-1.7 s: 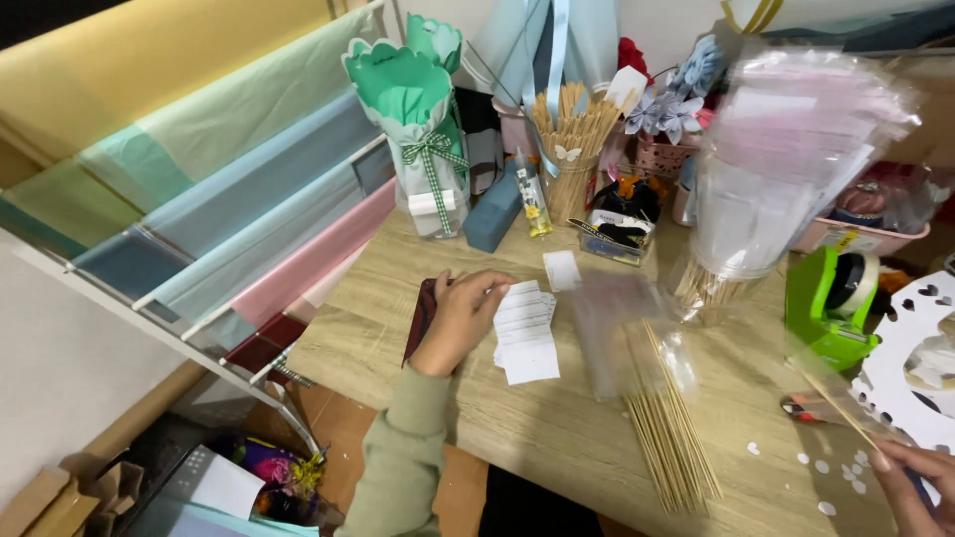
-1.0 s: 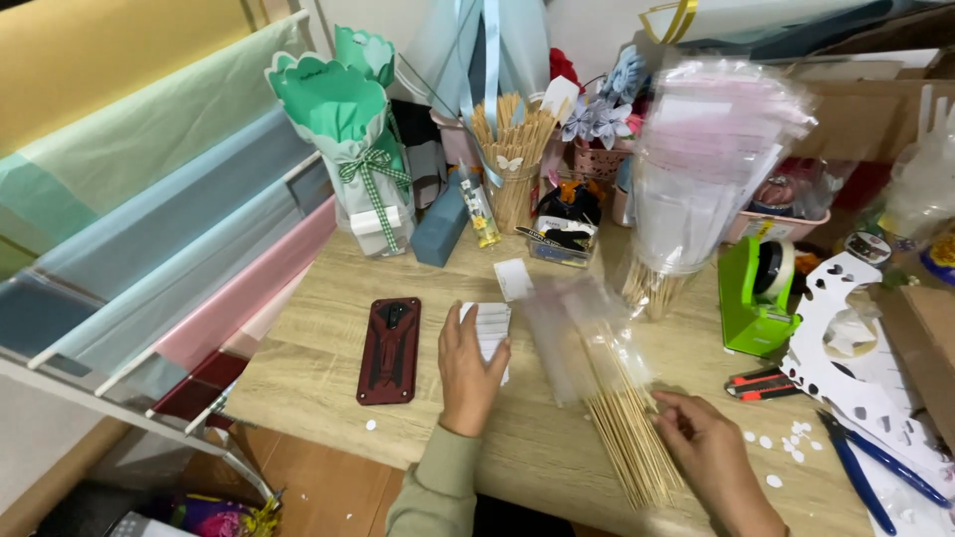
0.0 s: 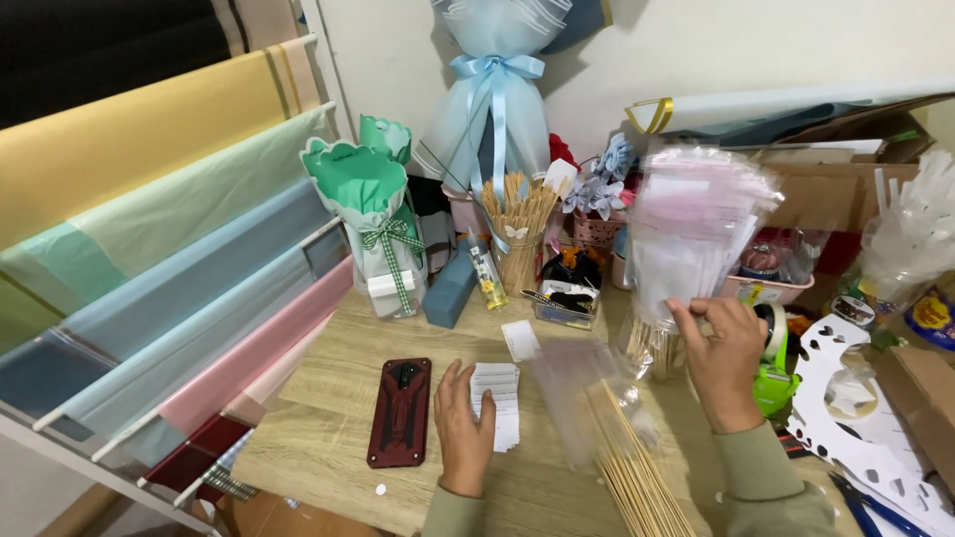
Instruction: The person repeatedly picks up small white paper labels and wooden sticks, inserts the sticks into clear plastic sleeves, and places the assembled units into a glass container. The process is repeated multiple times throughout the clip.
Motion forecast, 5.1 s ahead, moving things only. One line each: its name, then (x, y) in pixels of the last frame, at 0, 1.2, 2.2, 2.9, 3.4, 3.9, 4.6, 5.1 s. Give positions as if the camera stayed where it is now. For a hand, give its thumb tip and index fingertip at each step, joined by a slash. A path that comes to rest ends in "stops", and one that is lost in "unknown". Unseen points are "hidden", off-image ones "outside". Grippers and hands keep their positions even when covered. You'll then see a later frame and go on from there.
white printed paper label: hidden (642, 444) (665, 475) (677, 481) (678, 486) (676, 499) (605, 419) (509, 409)
wooden stick with clear plastic sleeve: hidden (643, 442) (672, 489) (679, 498) (681, 505) (686, 510) (727, 468) (737, 449)
left hand: (484, 393)/(472, 367) (605, 439)/(600, 422) (570, 464)/(584, 461) (583, 497)/(558, 472) (575, 491)/(579, 479) (595, 518)/(597, 503) (495, 436)/(497, 426) (494, 366)/(499, 365)
right hand: (670, 308)/(684, 312) (672, 490)/(685, 431) (761, 514)/(741, 495) (770, 518)/(748, 499) (785, 514)/(752, 499) (782, 521)/(746, 503) (812, 504)/(800, 480) (780, 517)/(775, 497)

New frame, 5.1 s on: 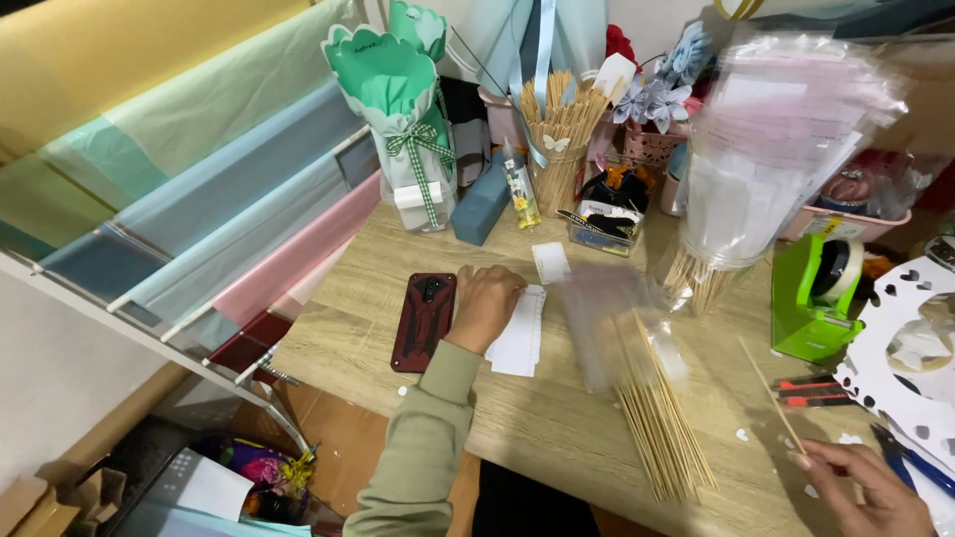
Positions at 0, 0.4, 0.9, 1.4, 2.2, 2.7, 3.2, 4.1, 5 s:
white printed paper label: hidden hidden hidden hidden hidden (655, 393) (679, 412) (673, 433) (664, 423)
wooden stick with clear plastic sleeve: (768, 391) (683, 361) hidden hidden hidden hidden hidden hidden hidden
wooden stick with clear plastic sleeve: hidden hidden hidden hidden (798, 333) (685, 397) (707, 420) (701, 437) (694, 434)
left hand: (519, 287)/(524, 286) (540, 337)/(511, 282) (538, 316)/(506, 278) (516, 313)/(500, 280) (620, 409)/(615, 359) (621, 377)/(639, 362) (584, 383)/(579, 352) (594, 408)/(591, 366) (572, 399)/(582, 421)
right hand: (801, 461)/(801, 442) (699, 424)/(702, 392) (700, 380)/(700, 368) (715, 243)/(746, 244) (798, 369)/(800, 401) (750, 435)/(761, 388) (815, 458)/(782, 417) (805, 460)/(772, 426) (770, 475)/(759, 428)

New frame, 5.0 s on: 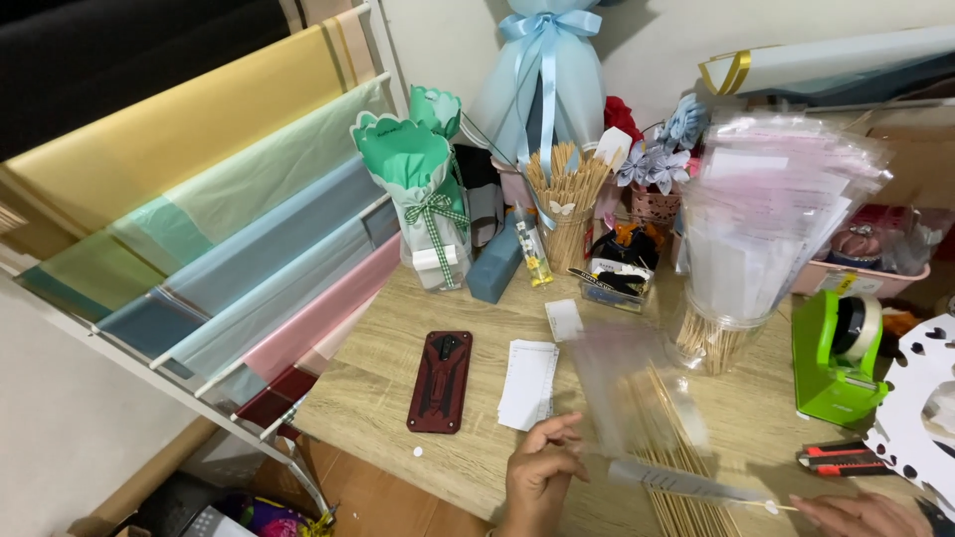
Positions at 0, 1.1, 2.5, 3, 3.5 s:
white printed paper label: (682, 482) (643, 465) (524, 381) stops
wooden stick with clear plastic sleeve: (713, 494) (730, 486) (683, 425) hidden hidden
left hand: (578, 454)/(588, 477) (586, 464)/(583, 456) (570, 417)/(555, 387) (581, 424)/(569, 389) (574, 424)/(569, 394)
right hand: outside/(789, 489) (838, 524)/(806, 482) (706, 489)/(708, 456) (708, 448)/(715, 418) (718, 308)/(737, 307)

